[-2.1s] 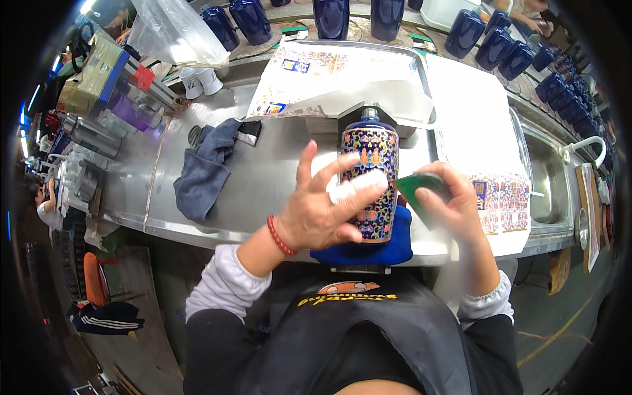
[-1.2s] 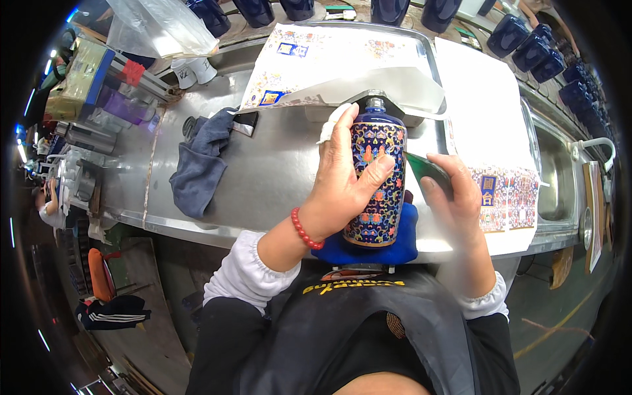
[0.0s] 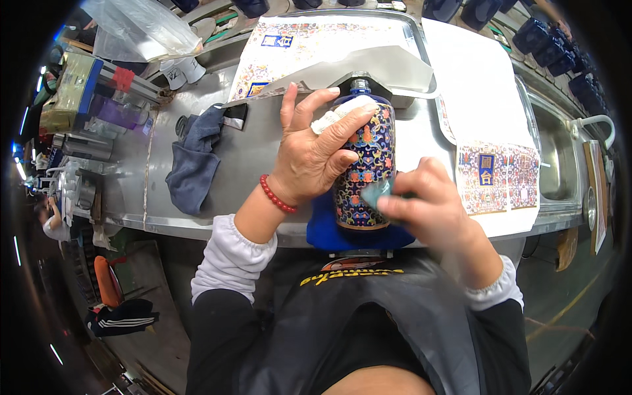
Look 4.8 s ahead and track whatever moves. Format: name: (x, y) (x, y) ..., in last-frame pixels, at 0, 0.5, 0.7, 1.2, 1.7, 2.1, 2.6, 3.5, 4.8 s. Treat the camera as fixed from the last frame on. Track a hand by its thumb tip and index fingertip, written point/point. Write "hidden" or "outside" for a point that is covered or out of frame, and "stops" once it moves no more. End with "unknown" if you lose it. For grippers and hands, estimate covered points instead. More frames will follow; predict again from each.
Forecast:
green plastic squeegee: (377, 194) (412, 142) (392, 191) (423, 155) (421, 140) (421, 159) (403, 151) hidden hidden
left hand: (363, 159)/(366, 107) (365, 251)/(373, 207) (365, 262)/(375, 218) (378, 229)/(371, 163) (365, 230)/(364, 161) (390, 225)/(383, 154) (365, 194)/(341, 127) (378, 185)/(363, 112) (374, 169)/(353, 114)
right hand: (397, 204)/(381, 193) (405, 155)/(402, 130) (395, 197)/(382, 183) (421, 159)/(422, 145) (417, 149)/(413, 131) (423, 152)/(420, 144) (402, 176)/(394, 145) (409, 142)/(380, 104) (405, 149)/(378, 112)

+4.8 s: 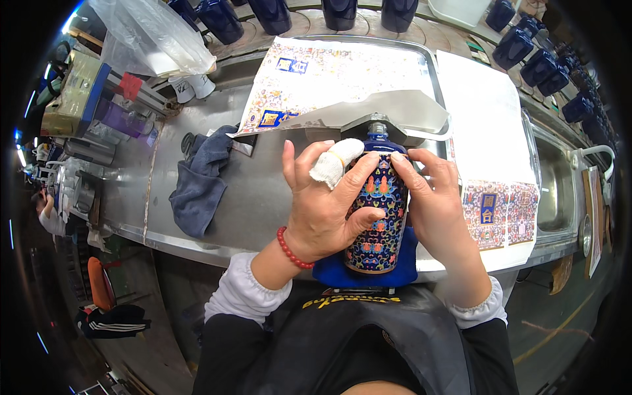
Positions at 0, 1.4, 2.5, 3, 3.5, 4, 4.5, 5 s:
green plastic squeegee: hidden (407, 120) (416, 119) (428, 151) (435, 166) (424, 156) (408, 142) (380, 261)
left hand: (387, 218)/(370, 158) (371, 179)/(364, 148) (366, 182)/(374, 158) (390, 199)/(383, 159) (379, 196)/(366, 155) (368, 269)/(340, 200) (364, 265)/(328, 196) (377, 269)/(349, 201)
right hand: (415, 192)/(393, 158) (396, 124)/(377, 114) (407, 122)/(391, 104) (429, 142)/(423, 122) (433, 154)/(434, 136) (425, 147)/(422, 136) (407, 138)/(404, 126) (385, 266)/(379, 259)

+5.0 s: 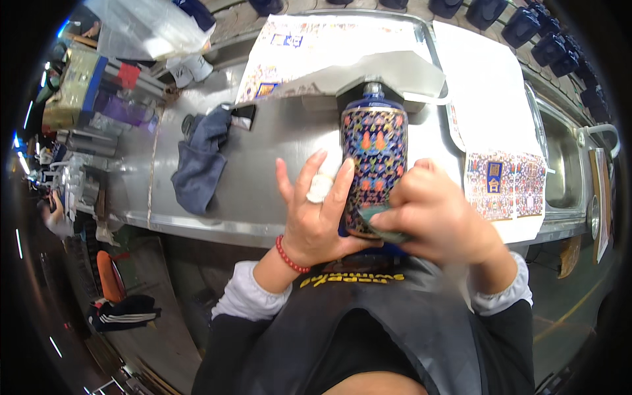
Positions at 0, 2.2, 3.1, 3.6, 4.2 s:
left hand: (380, 237)/(347, 164) outside outside (217, 30)/(223, 28) (266, 44)/(259, 48)

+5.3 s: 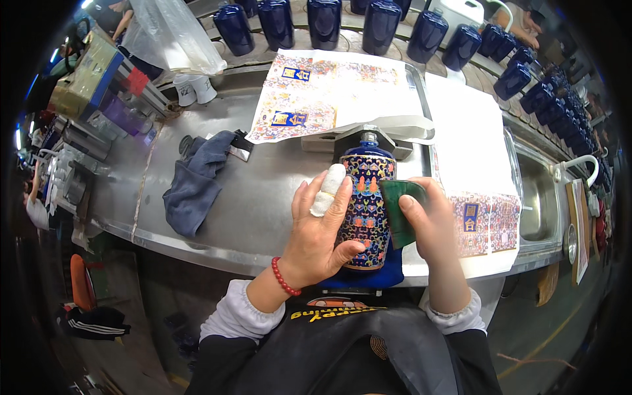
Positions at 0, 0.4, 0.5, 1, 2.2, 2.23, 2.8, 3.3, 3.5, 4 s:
green plastic squeegee: (401, 207) (399, 208) (399, 209) (399, 209) (399, 210) (399, 209) (400, 210) (388, 171) (375, 211) (371, 197)
left hand: (367, 252)/(347, 180) (383, 259)/(358, 180) (383, 259)/(360, 182) (386, 251)/(362, 180) (388, 258)/(363, 187) (388, 259)/(363, 186) (388, 271)/(383, 203) (358, 264)/(349, 210) (364, 264)/(335, 201) (363, 265)/(333, 199)
right hand: (401, 196)/(403, 186) (399, 196)/(401, 186) (399, 195)/(401, 186) (398, 197)/(401, 187) (399, 196)/(399, 188) (399, 196)/(399, 188) (399, 200)/(400, 187) (391, 166)/(388, 150) (375, 192)/(368, 173) (392, 218)/(380, 209)

